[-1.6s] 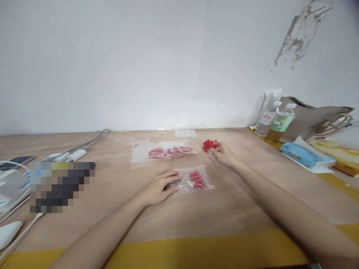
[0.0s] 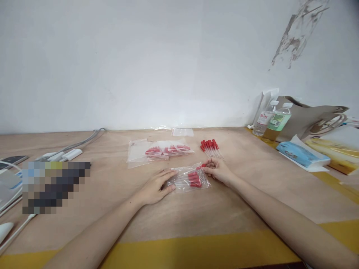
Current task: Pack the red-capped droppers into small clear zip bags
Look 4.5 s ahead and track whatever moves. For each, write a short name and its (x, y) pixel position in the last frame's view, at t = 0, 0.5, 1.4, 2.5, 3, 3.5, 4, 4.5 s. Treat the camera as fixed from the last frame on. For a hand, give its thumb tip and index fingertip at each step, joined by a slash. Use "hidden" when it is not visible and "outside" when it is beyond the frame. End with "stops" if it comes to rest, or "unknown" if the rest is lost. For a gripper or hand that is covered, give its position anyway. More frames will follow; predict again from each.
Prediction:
clear zip bag: (188, 178) (188, 177) (194, 174) (186, 147) stops
clear zip bag: (139, 152) (139, 152) (139, 152) (138, 152) (140, 151) (184, 177) (162, 176) (167, 179)
clear zip bag: hidden hidden hidden hidden (138, 153) (180, 180) (158, 186) (164, 189)
red-capped dropper: (198, 168) (189, 172) (192, 166) hidden hidden hidden hidden hidden
red-capped dropper: hidden hidden hidden hidden hidden (213, 150) (207, 163) (201, 169)
left hand: (175, 186)/(179, 172) (176, 186)/(180, 173) (172, 179)/(175, 169) (131, 163)/(131, 163) (131, 154)/(133, 153) (168, 185)/(173, 188) (143, 171)/(152, 172) (170, 191)/(173, 173)
right hand: (201, 169)/(205, 166) (196, 168)/(199, 168) (201, 164)/(200, 165) (203, 156)/(205, 157) (205, 153)/(205, 150) (208, 151)/(213, 154) (201, 163)/(202, 165) (200, 164)/(208, 162)

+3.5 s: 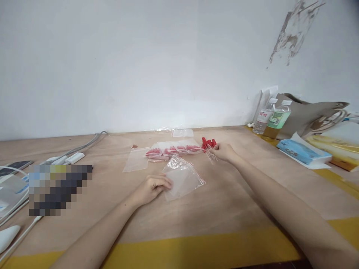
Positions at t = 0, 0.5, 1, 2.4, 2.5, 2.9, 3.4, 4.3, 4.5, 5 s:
clear zip bag: (184, 177) (163, 177) (167, 180) (186, 178) (186, 175) (185, 174) (186, 175) (191, 174) stops
clear zip bag: (181, 181) (159, 187) (165, 190) (150, 179) (149, 178) (149, 177) (149, 177) (139, 176) stops
red-capped dropper: (213, 150) (207, 163) (202, 169) (195, 168) (194, 168) (198, 169) (197, 171) (195, 173) stops
left hand: (169, 185)/(173, 189) (144, 172)/(153, 173) (171, 192)/(174, 173) (164, 188)/(170, 169) (164, 183)/(170, 170) (178, 185)/(182, 170) (177, 179)/(182, 171) (162, 180)/(171, 173) (177, 183)/(185, 177) (179, 184)/(185, 176)
right hand: (208, 151)/(213, 154) (201, 163)/(202, 166) (200, 164)/(208, 161) (198, 164)/(201, 164) (199, 162)/(201, 163) (202, 173)/(202, 168) (201, 174)/(201, 172) (202, 173)/(202, 172) (201, 174)/(203, 170) (209, 155)/(210, 155)

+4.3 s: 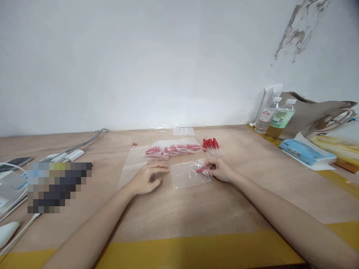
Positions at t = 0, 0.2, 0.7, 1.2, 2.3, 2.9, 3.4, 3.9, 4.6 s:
red-capped dropper: hidden hidden hidden hidden (214, 159) (203, 166) (195, 171) (191, 173) (191, 174)
left hand: (162, 179)/(171, 172) (177, 182)/(185, 176) (179, 183)/(184, 175) (178, 180)/(183, 174) (178, 182)/(183, 176) (178, 181)/(183, 173) (178, 182)/(183, 171) (178, 181)/(183, 174) (178, 182)/(183, 175)
right hand: (202, 172)/(202, 171) (201, 173)/(203, 170) (210, 155)/(210, 154) (210, 144)/(210, 141) (212, 157)/(219, 153) (205, 165)/(206, 163) (204, 170)/(201, 166) (206, 162)/(205, 165) (207, 148)/(209, 148)

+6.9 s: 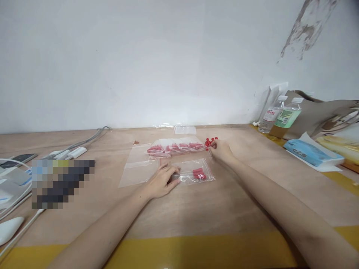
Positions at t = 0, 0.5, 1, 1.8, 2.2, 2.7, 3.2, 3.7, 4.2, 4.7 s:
red-capped dropper: hidden hidden (219, 153) (197, 167) (193, 169) (192, 169) (192, 170) (192, 170) hidden hidden
red-capped dropper: hidden hidden hidden hidden hidden (223, 145) (222, 141) (217, 155) (202, 164) (191, 167)
right hand: (211, 148)/(211, 148) (207, 146)/(207, 143) (218, 151)/(222, 147) (205, 168)/(205, 163) (200, 167)/(200, 168) (219, 145)/(220, 144) (218, 137)/(220, 141) (216, 151)/(223, 150) (203, 165)/(207, 163) (201, 166)/(199, 167)

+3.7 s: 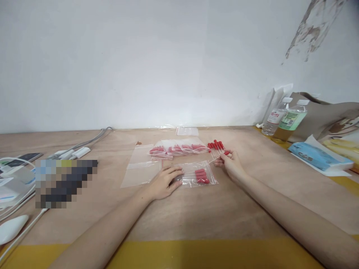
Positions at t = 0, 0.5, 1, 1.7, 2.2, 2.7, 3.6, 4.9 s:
clear zip bag: (196, 175) (196, 175) (196, 175) (206, 161) (192, 138) (189, 137) stops
clear zip bag: (141, 174) (141, 174) (141, 174) (143, 173) (145, 182) (160, 185) (186, 184) (191, 181)
red-capped dropper: (220, 157) (204, 166) (193, 169) (203, 157) hidden hidden hidden hidden
red-capped dropper: hidden hidden hidden hidden hidden hidden (220, 155) (204, 178)
left hand: (181, 182)/(187, 174) (182, 182)/(186, 171) (181, 182)/(187, 173) (158, 167)/(154, 160) (168, 180)/(158, 171) (170, 201)/(183, 187) (187, 198)/(193, 186) (184, 190)/(190, 177)
right hand: (219, 153)/(226, 152) (206, 167)/(209, 165) (203, 168)/(201, 169) (212, 151)/(214, 154) (205, 135)/(205, 136) (206, 154)/(212, 157) (222, 144)/(226, 145) (209, 179)/(210, 175)

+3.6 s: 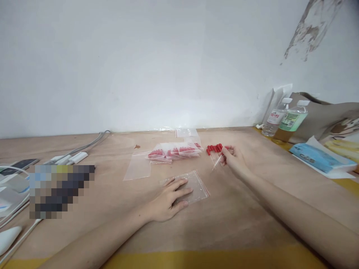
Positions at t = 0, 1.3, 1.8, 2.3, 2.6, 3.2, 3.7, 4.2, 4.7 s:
clear zip bag: (186, 190) (191, 186) (193, 185) (195, 184) stops
red-capped dropper: (220, 158) (204, 182) (197, 190) (195, 190) (195, 191) (196, 188) (197, 188) (198, 187) (199, 191)
red-capped dropper: hidden hidden hidden hidden hidden (226, 160) (214, 171) (198, 183) (197, 186)
left hand: (187, 203)/(193, 191) (184, 195)/(190, 181) (183, 197)/(190, 183) (181, 191)/(189, 184) (182, 195)/(190, 187) (182, 195)/(190, 185) (183, 195)/(190, 180) (183, 195)/(191, 181) (182, 193)/(189, 185)
right hand: (222, 146)/(226, 147) (209, 183)/(210, 179) (207, 174)/(206, 185) (213, 165)/(214, 164) (208, 157)/(208, 154) (226, 157)/(228, 156) (216, 168)/(219, 164) (209, 182)/(206, 180) (214, 154)/(216, 153)

